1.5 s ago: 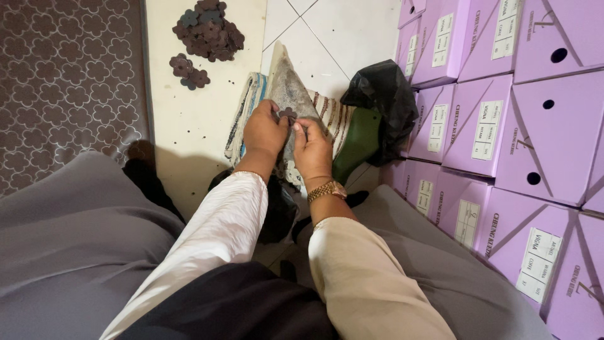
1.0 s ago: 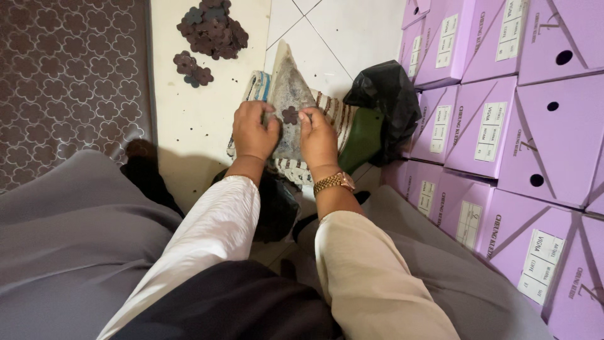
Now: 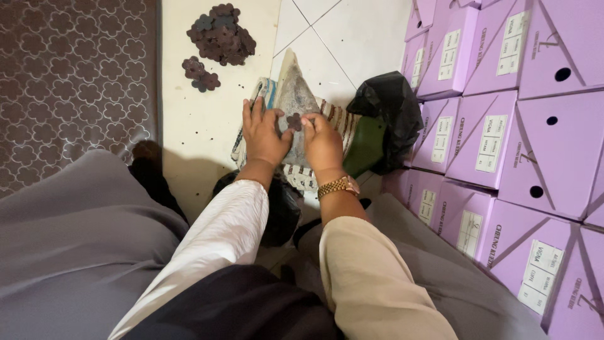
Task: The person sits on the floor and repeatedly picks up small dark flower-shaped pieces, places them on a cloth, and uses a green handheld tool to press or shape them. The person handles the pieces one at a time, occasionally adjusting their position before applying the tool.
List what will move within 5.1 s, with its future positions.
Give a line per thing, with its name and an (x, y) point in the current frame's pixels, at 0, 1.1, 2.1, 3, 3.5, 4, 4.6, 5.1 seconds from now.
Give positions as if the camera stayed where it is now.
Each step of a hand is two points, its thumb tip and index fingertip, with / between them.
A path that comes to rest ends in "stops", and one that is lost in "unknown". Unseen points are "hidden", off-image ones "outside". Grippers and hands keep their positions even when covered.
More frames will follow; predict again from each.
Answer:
green plastic shoe last: (368, 144) (368, 144) (366, 146) (371, 96) (343, 97) (319, 119) (317, 126) (316, 128)
dark flower-shaped piece: (294, 122) (298, 119) (303, 120) (305, 117) (306, 115) hidden hidden hidden
left hand: (290, 134)/(283, 116) (298, 122)/(298, 105) (302, 123)/(303, 117) (301, 123)/(303, 116) stops
right hand: (303, 120)/(305, 118) (299, 120)/(300, 118) (339, 158)/(369, 165) (314, 142)/(362, 115) (311, 138)/(357, 117) (302, 157)/(323, 133) (303, 162)/(330, 138) (305, 161)/(332, 133)

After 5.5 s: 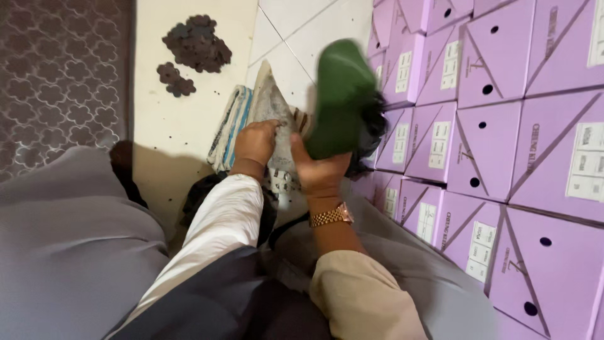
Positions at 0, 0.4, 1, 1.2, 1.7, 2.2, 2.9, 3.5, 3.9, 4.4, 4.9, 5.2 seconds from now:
green plastic shoe last: (340, 102) (299, 127) (298, 131) (333, 106) (326, 132) (334, 148) stops
dark flower-shaped piece: (281, 124) (281, 124) (280, 124) (279, 125) (278, 126) (275, 129) (272, 130) (273, 127) (273, 127) (273, 119) (278, 114) (281, 112)
thin metal hole punch: hidden hidden hidden hidden hidden hidden (272, 139) (282, 129) (282, 133) (285, 129) (289, 125) (289, 125)
left hand: (270, 130)/(276, 125) (271, 131)/(277, 126) (271, 132)/(275, 128) (271, 131)/(276, 126) (272, 131)/(277, 127) (272, 135)/(273, 115) (269, 136)/(272, 123) (273, 137)/(269, 122) (271, 131)/(271, 124) (277, 124)/(273, 121) (280, 115)/(279, 113) (280, 115)/(278, 113)
right hand: (292, 141)/(325, 123) (282, 162)/(307, 137) (284, 162)/(313, 134) (288, 144)/(317, 123) (299, 157)/(329, 145) (311, 158)/(348, 153) (271, 145)/(269, 137) (287, 133)/(290, 126) (286, 137)/(290, 133) (289, 135)/(293, 131) stops

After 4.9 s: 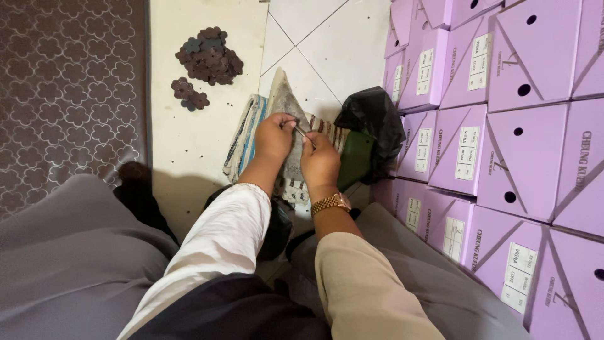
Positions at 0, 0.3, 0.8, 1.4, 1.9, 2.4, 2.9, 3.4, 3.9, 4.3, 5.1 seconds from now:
green plastic shoe last: (355, 159) (355, 159) (355, 159) (355, 159) (355, 159) (354, 160) (356, 157) (349, 105) (321, 118) (308, 137) (328, 114)
dark flower-shaped piece: (292, 122) (295, 119) (290, 133) (285, 135) (292, 137) (296, 133) (294, 134) hidden hidden hidden hidden
thin metal hole punch: (303, 133) (303, 133) (299, 142) (295, 143) (294, 139) (294, 135) (292, 135) hidden hidden hidden hidden
left hand: (294, 122)/(293, 121) (294, 122)/(292, 121) (285, 137)/(285, 128) (283, 142)/(277, 127) (290, 140)/(292, 132) stops
right hand: (306, 137)/(309, 135) (304, 140)/(308, 137) (296, 145)/(296, 138) (295, 143)/(297, 139) (296, 141)/(307, 128) (330, 168)/(356, 183) (331, 160)/(333, 167) (312, 151)/(346, 126) (300, 156)/(330, 133) (297, 174)/(324, 147) (302, 150)/(339, 129)

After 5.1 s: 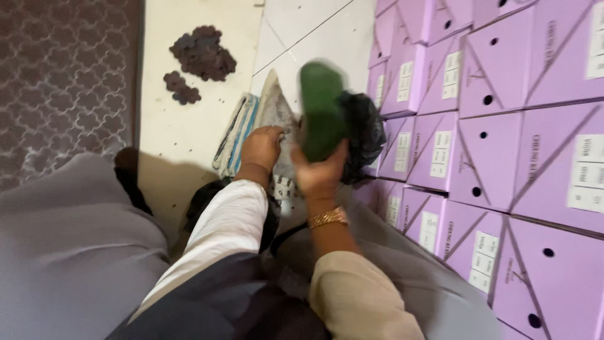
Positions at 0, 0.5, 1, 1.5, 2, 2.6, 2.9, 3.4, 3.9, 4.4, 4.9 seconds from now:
green plastic shoe last: (322, 112) (297, 131) (303, 133) (338, 153) (341, 166) stops
dark flower-shaped piece: hidden hidden hidden (284, 134) (283, 125) (283, 115) (315, 94) (377, 75) (345, 74) (342, 67) (341, 67)
thin metal hole punch: hidden hidden hidden (282, 135) (282, 136) (298, 131) (332, 120) (404, 121) (366, 98) (359, 84) (366, 92)
left hand: (278, 136)/(282, 131) (278, 136)/(282, 133) (276, 138)/(281, 135) (283, 136)/(282, 130) (277, 138)/(279, 131) (286, 121)/(279, 113) (318, 102)/(316, 92) (375, 85)/(373, 75) (340, 78)/(340, 67) (336, 75)/(337, 63) (337, 80)/(329, 71)
right hand: (295, 145)/(330, 128) (286, 161)/(314, 135) (291, 164)/(313, 142) (319, 162)/(345, 168) (279, 139)/(284, 128) (303, 139)/(305, 133) (337, 135)/(343, 127) (402, 134)/(413, 131) (372, 114)/(382, 120) (371, 86)/(366, 101) (367, 102)/(377, 104)

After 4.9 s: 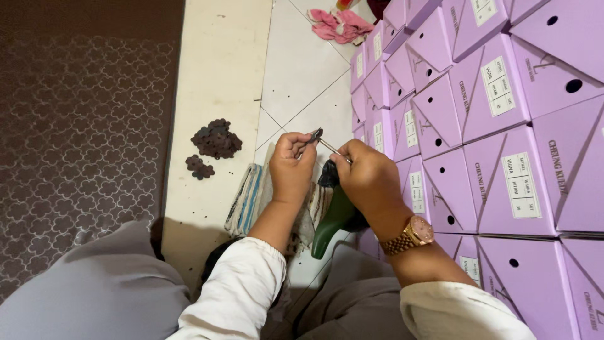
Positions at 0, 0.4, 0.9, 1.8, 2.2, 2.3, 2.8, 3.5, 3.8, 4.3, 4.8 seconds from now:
dark flower-shaped piece: (315, 135) (317, 134) (311, 135) (322, 135) (346, 147) (345, 148) (343, 152) (345, 152) (343, 154) (346, 154) (349, 163)
thin metal hole punch: (332, 149) (329, 148) (326, 148) (377, 135) (386, 130) (385, 130) (385, 129) (389, 130) (382, 135) (395, 132) (385, 140)
left hand: (314, 144)/(307, 139) (314, 144)/(307, 137) (310, 142)/(300, 134) (318, 145)/(314, 140) (342, 154)/(343, 145) (343, 154)/(346, 145) (345, 158)/(346, 153) (344, 158)/(346, 154) (340, 155)/(344, 155) (342, 156)/(340, 149) (347, 163)/(342, 156)
right hand: (334, 157)/(343, 157) (335, 151)/(333, 164) (337, 153)/(337, 169) (363, 154)/(364, 150) (356, 147)/(372, 144) (356, 147)/(372, 146) (354, 148)/(373, 147) (357, 149)/(375, 147) (355, 151)/(372, 151) (361, 148)/(377, 149) (360, 163)/(375, 159)

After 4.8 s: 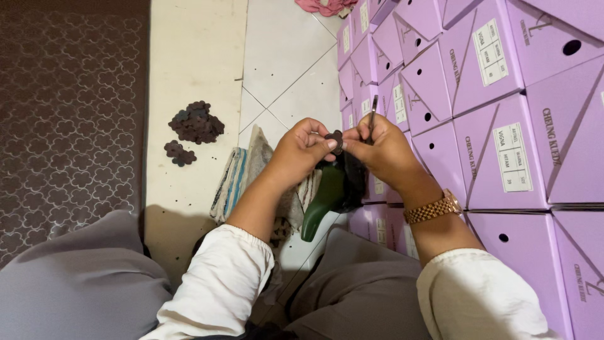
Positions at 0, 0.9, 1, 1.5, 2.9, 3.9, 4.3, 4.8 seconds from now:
dark flower-shaped piece: (335, 142) (335, 133) stops
thin metal hole punch: (372, 116) (375, 111) (374, 111) (378, 108) (379, 113) stops
left hand: (333, 142)/(328, 135) (328, 137)/(330, 131) (326, 136)/(329, 134) (326, 135)/(330, 133) (333, 135)/(337, 135) (327, 125)/(334, 132) (333, 135)/(337, 130) (333, 135)/(336, 130)
right hand: (346, 142)/(362, 136) (346, 136)/(362, 129) (346, 135)/(362, 129) (344, 134)/(363, 129) (349, 138)/(370, 130) (350, 127)/(369, 124) stops

